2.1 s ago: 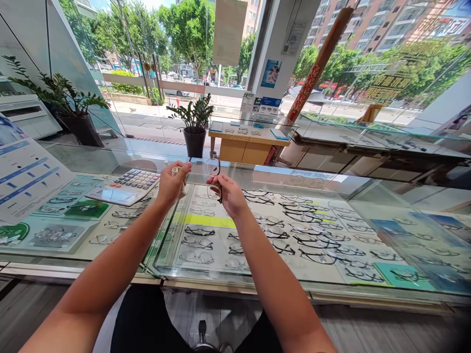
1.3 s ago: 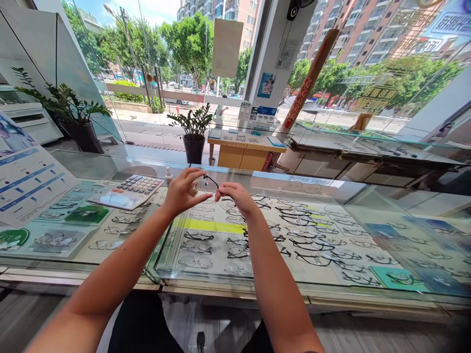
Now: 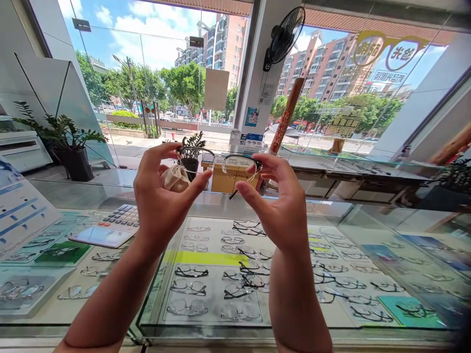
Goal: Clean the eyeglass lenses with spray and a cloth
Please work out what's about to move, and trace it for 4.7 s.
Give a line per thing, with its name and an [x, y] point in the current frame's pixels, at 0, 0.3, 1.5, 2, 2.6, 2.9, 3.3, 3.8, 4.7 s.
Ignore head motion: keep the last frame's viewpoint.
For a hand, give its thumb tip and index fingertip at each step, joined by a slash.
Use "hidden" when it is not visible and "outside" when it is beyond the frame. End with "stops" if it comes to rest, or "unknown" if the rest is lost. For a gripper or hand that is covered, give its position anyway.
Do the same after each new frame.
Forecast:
left hand: [210, 172]/[186, 147] [213, 176]/[192, 150] [216, 180]/[191, 152] [219, 179]/[190, 154] [214, 175]/[192, 151] [213, 172]/[191, 148] [210, 168]/[188, 148] [215, 173]/[191, 150] [220, 177]/[191, 152]
right hand: [235, 182]/[250, 159] [245, 179]/[258, 155] [248, 181]/[258, 154] [246, 178]/[259, 155] [243, 176]/[259, 154] [246, 177]/[260, 151] [246, 176]/[257, 153] [247, 176]/[254, 154] [242, 175]/[249, 157]

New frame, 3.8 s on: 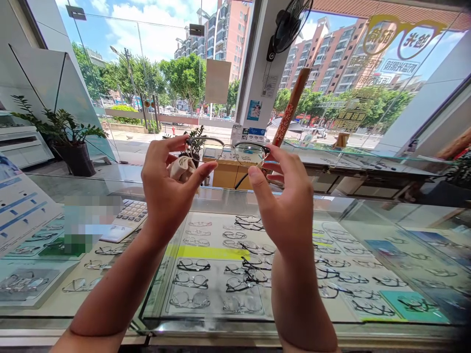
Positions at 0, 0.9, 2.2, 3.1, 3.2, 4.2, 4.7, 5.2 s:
black half-rim eyeglasses: [229, 152] [228, 153] [229, 154] [226, 152] [226, 152] [221, 146] [225, 150] [229, 152]
left hand: [218, 165]/[193, 140] [224, 170]/[192, 143] [221, 168]/[196, 145] [215, 162]/[195, 145] [215, 162]/[195, 145] [215, 160]/[183, 126] [215, 166]/[171, 134] [220, 167]/[185, 135]
right hand: [252, 168]/[259, 144] [246, 168]/[254, 149] [246, 168]/[255, 150] [247, 166]/[260, 138] [248, 166]/[260, 138] [253, 165]/[263, 132] [272, 152]/[261, 139] [274, 150]/[264, 150]

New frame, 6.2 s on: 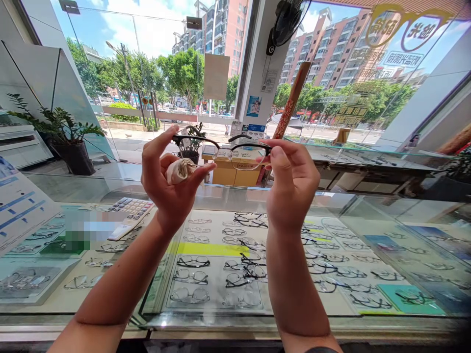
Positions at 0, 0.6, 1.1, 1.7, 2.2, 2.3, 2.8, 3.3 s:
black half-rim eyeglasses: [224, 150] [224, 152] [227, 153] [225, 149] [224, 153] [223, 153] [228, 171] [227, 170]
beige cleaning cloth: [180, 172] [182, 171] [184, 170] [186, 168] [184, 172] [183, 172] [194, 178] [193, 178]
left hand: [216, 166]/[172, 132] [220, 172]/[176, 132] [222, 172]/[181, 134] [220, 166]/[184, 129] [219, 170]/[181, 134] [219, 170]/[181, 135] [224, 185]/[209, 132] [225, 184]/[208, 130]
right hand: [274, 147]/[265, 146] [276, 150]/[262, 140] [278, 151]/[268, 140] [273, 149]/[260, 141] [268, 151]/[255, 150] [266, 152]/[253, 151] [229, 170]/[229, 175] [229, 167]/[228, 176]

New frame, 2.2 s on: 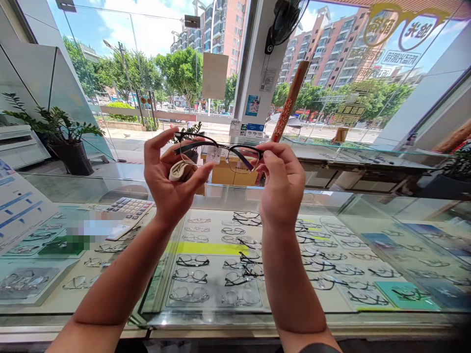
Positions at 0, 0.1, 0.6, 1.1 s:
black half-rim eyeglasses: [222, 152] [221, 152] [226, 170] [225, 170]
beige cleaning cloth: [182, 172] [180, 172] [192, 178] [191, 177]
left hand: [217, 169]/[179, 133] [217, 169]/[179, 134] [222, 184]/[207, 131] [223, 183]/[206, 130]
right hand: [265, 151]/[253, 149] [264, 151]/[250, 150] [227, 169]/[227, 175] [226, 166]/[226, 175]

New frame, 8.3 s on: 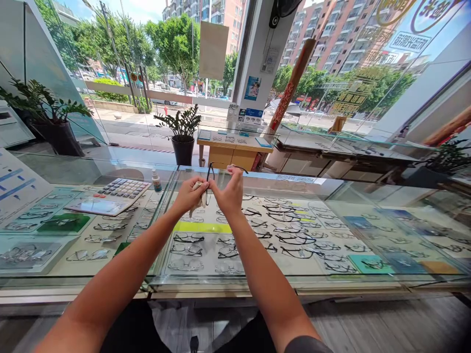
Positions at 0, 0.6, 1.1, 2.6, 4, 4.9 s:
black half-rim eyeglasses: [210, 179] [200, 174] [211, 172] [221, 175] [212, 179] [200, 185]
beige cleaning cloth: [197, 196] [188, 188] [193, 193] hidden [195, 211] [195, 211]
small spray bottle: [156, 180] [156, 180] [156, 180] [156, 180] hidden [183, 180]
left hand: [211, 183]/[207, 187] [196, 171]/[193, 175] [206, 181]/[203, 183] unknown
right hand: [213, 180]/[226, 171] [220, 186]/[223, 173] [201, 190]/[202, 183] [213, 178]/[211, 177] [209, 179]/[204, 187] [198, 184]/[195, 195]

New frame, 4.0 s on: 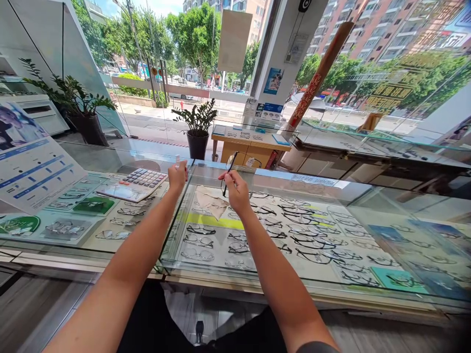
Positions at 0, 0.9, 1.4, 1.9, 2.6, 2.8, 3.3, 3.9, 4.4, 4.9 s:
black half-rim eyeglasses: [228, 174] [216, 179] [229, 175] [231, 175] [231, 176] [231, 177] [230, 176] [232, 175] stops
beige cleaning cloth: [210, 203] [210, 203] [210, 203] [210, 203] [210, 203] [210, 203] [212, 202] [221, 189] [224, 185] [227, 188]
small spray bottle: hidden [201, 173] [204, 171] hidden hidden hidden [175, 172] stops
right hand: [226, 174]/[220, 181] [215, 178]/[211, 188] [227, 170]/[222, 177] stops

